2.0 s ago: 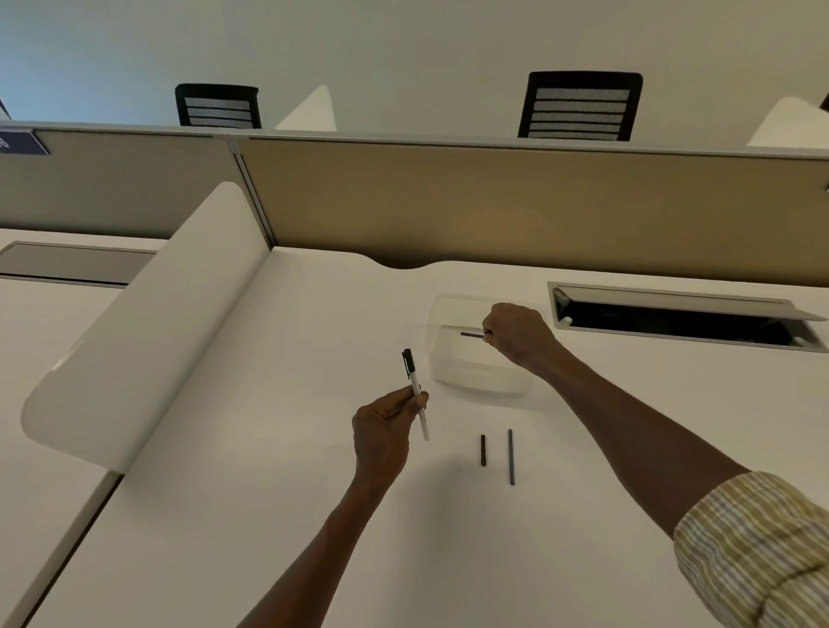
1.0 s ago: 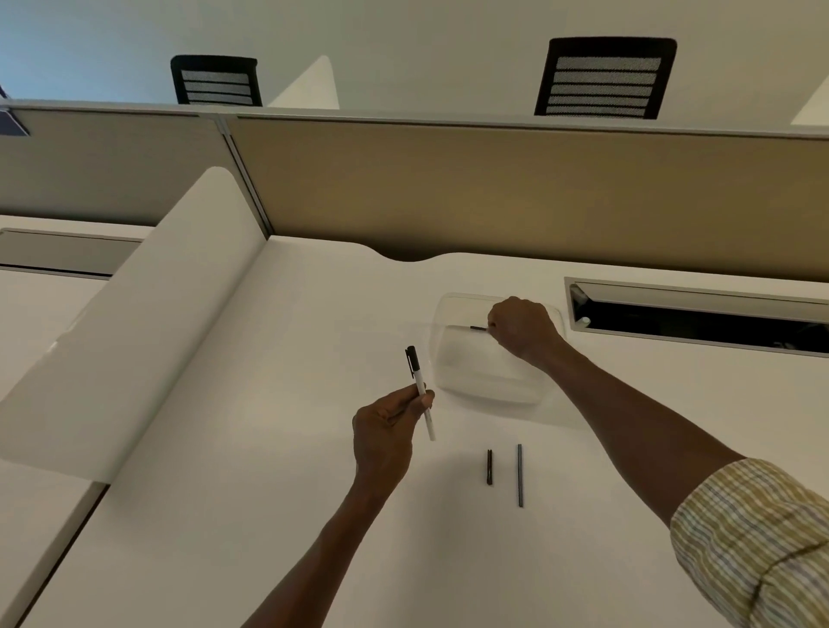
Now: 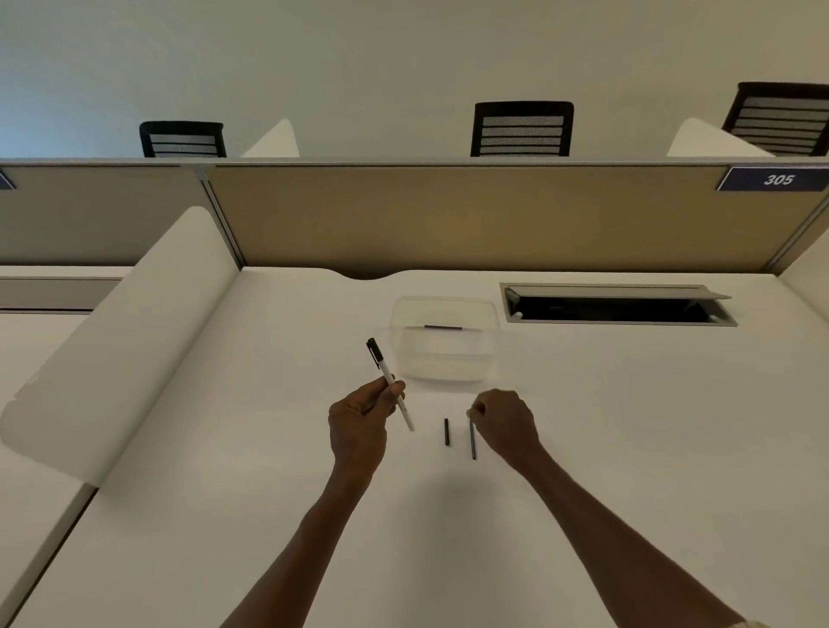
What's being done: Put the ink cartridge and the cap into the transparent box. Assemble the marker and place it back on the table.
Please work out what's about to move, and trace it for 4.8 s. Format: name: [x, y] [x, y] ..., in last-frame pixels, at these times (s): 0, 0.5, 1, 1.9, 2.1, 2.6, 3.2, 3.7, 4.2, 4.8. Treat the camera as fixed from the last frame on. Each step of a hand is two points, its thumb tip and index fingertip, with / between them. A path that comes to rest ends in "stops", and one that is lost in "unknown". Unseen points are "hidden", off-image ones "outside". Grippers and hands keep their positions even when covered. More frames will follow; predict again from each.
white marker with black cap: [390, 383] [385, 395] [380, 387] [349, 378] [355, 381] [376, 388] [390, 400] [397, 392] [391, 398] [389, 397]
long blue-gray ink cartridge: [473, 439] [470, 427] [471, 416] [419, 397] [418, 400] [424, 389] hidden hidden hidden hidden
left hand: [398, 387]/[397, 378] [394, 398]/[393, 390] [385, 388]/[387, 383] [345, 376]/[353, 375] [350, 380]/[359, 377] [375, 386]/[388, 392] [408, 397]/[420, 377] [409, 392]/[412, 373] [402, 395]/[403, 381] [398, 397]/[400, 385]
right hand: [473, 409]/[480, 416] [475, 432]/[480, 433] [479, 425]/[482, 429] [430, 403]/[427, 408] [429, 405]/[427, 408] [416, 389]/[414, 383] [414, 380]/[413, 374] [406, 384]/[411, 352] [426, 402]/[433, 378] [441, 431]/[456, 431]

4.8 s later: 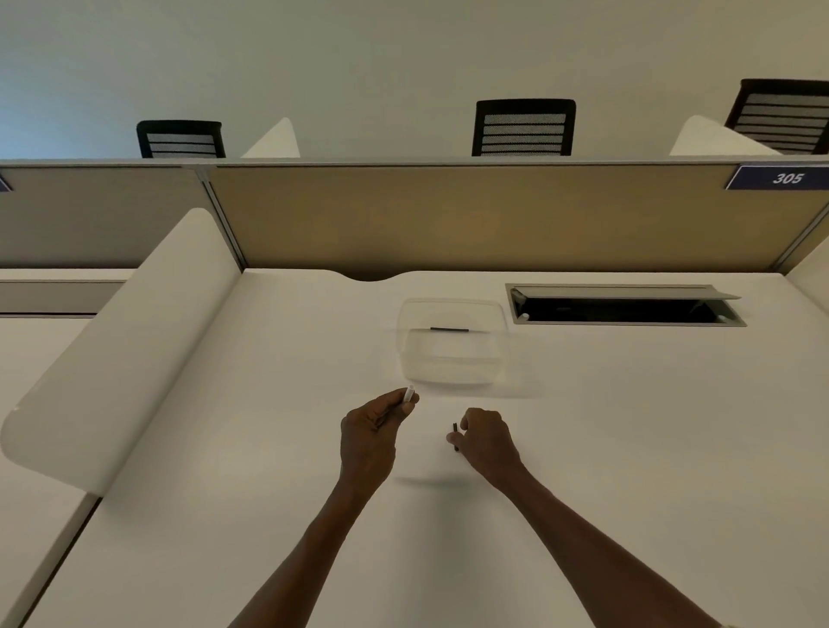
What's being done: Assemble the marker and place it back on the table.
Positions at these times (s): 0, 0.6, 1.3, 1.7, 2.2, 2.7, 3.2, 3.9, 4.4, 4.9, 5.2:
white marker with black cap: [400, 403] [398, 401] [404, 398] [403, 401] [408, 407] [409, 414] [383, 424] [375, 412] stops
short black marker end plug: [456, 436] [458, 428] [437, 377] [433, 388] [439, 395] [443, 401] [436, 408] hidden hidden hidden hidden
left hand: [409, 402]/[411, 389] [406, 402]/[406, 389] [414, 401]/[415, 382] [411, 402]/[413, 384] [412, 411]/[421, 394] [415, 410]/[431, 392] [412, 413]/[430, 397] [412, 411]/[425, 397] [417, 411]/[430, 399] [413, 411]/[423, 399] [417, 413]/[431, 404]
right hand: [450, 435]/[465, 435] [467, 433]/[469, 440] [450, 378]/[449, 375] [446, 383]/[444, 381] [450, 393]/[442, 383] [442, 404]/[438, 378] [438, 407]/[431, 402] [440, 401]/[446, 420] [443, 412]/[453, 418] [433, 396]/[442, 434] [436, 416]/[452, 423]

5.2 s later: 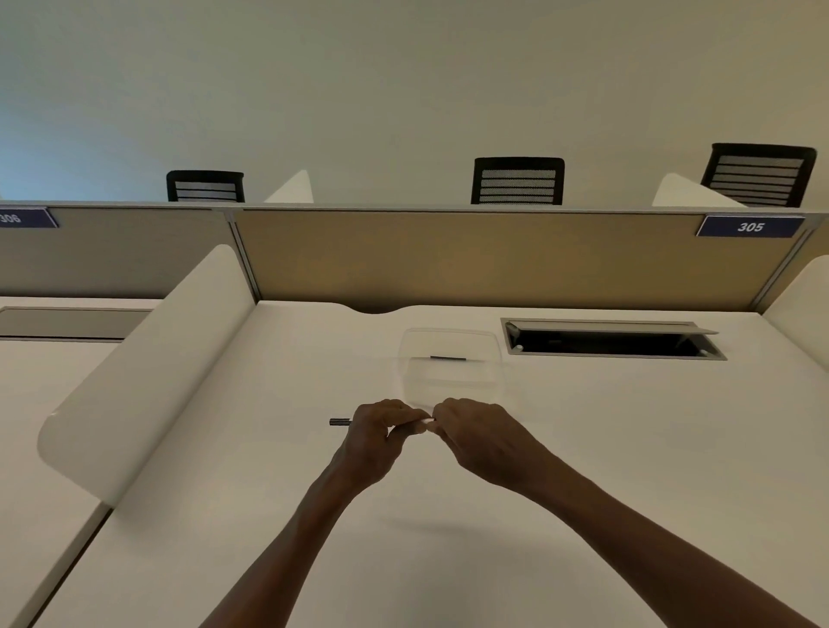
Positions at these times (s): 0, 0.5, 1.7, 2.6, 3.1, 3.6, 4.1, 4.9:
white marker with black cap: [382, 422] [377, 420] [369, 387] [367, 388] [367, 389] [370, 394] [391, 394] [469, 398]
left hand: [417, 423]/[430, 414] [409, 423]/[422, 410] [387, 388]/[394, 382] [382, 388]/[392, 383] [381, 387]/[390, 383] [385, 393]/[395, 390] [397, 388]/[408, 388] [400, 443]/[382, 423]
right hand: [434, 423]/[448, 431] [435, 417]/[442, 428] [420, 397]/[431, 431] [415, 391]/[423, 426] [410, 407]/[432, 421] [420, 396]/[417, 428] [407, 406]/[419, 392] [464, 350]/[444, 357]

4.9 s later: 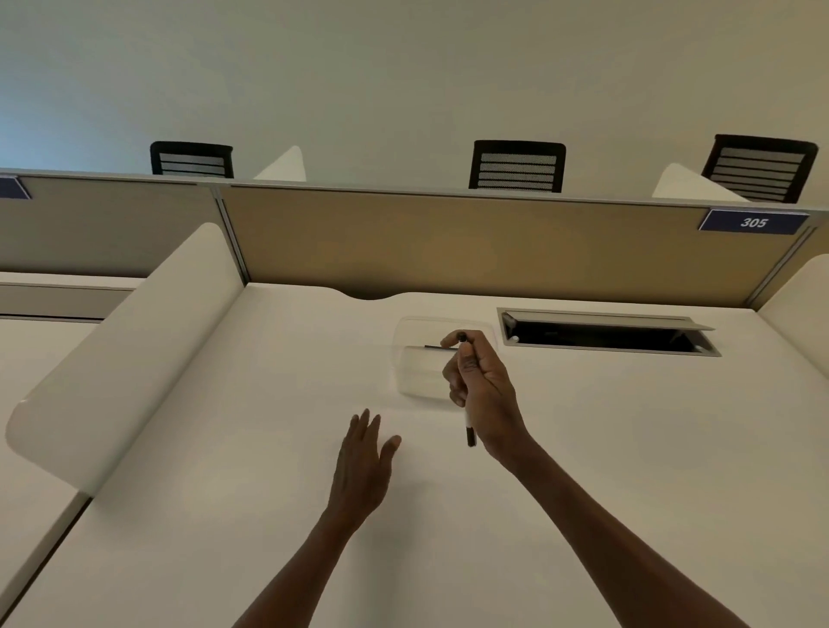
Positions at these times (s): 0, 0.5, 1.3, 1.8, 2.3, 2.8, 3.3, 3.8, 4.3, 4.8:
white marker with black cap: [468, 395] [462, 402] [458, 427] hidden hidden hidden [434, 401] [413, 407] [418, 446] [438, 462]
left hand: [393, 436]/[374, 415] [390, 470]/[359, 437] [389, 470]/[359, 437] [389, 471]/[358, 438] [389, 469]/[360, 436] [389, 475]/[358, 442] [410, 424]/[426, 439] [373, 418]/[380, 414] [404, 424]/[409, 416] [400, 469]/[393, 436]
right hand: [464, 345]/[442, 352] [465, 341]/[473, 382] [450, 357]/[457, 399] [441, 351]/[455, 396] [438, 359]/[452, 402] [438, 366]/[449, 413] [447, 343]/[442, 381] [455, 394]/[443, 402] [440, 493]/[448, 491] [441, 498]/[451, 504]

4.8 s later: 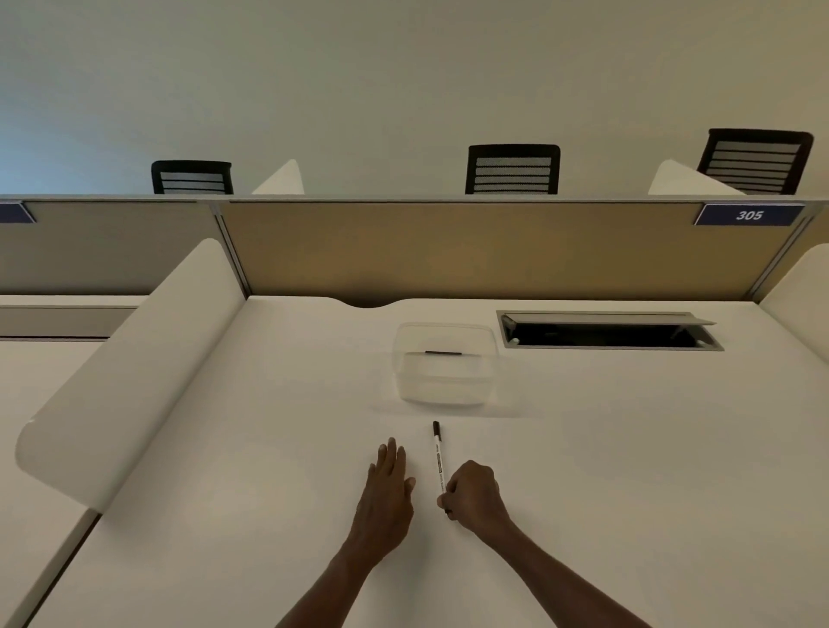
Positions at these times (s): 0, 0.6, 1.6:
left hand: [404, 476]/[396, 443] [402, 473]/[386, 441] [407, 456]/[391, 419]
right hand: [446, 504]/[456, 509] [457, 494]/[451, 498] [445, 462]/[461, 441]

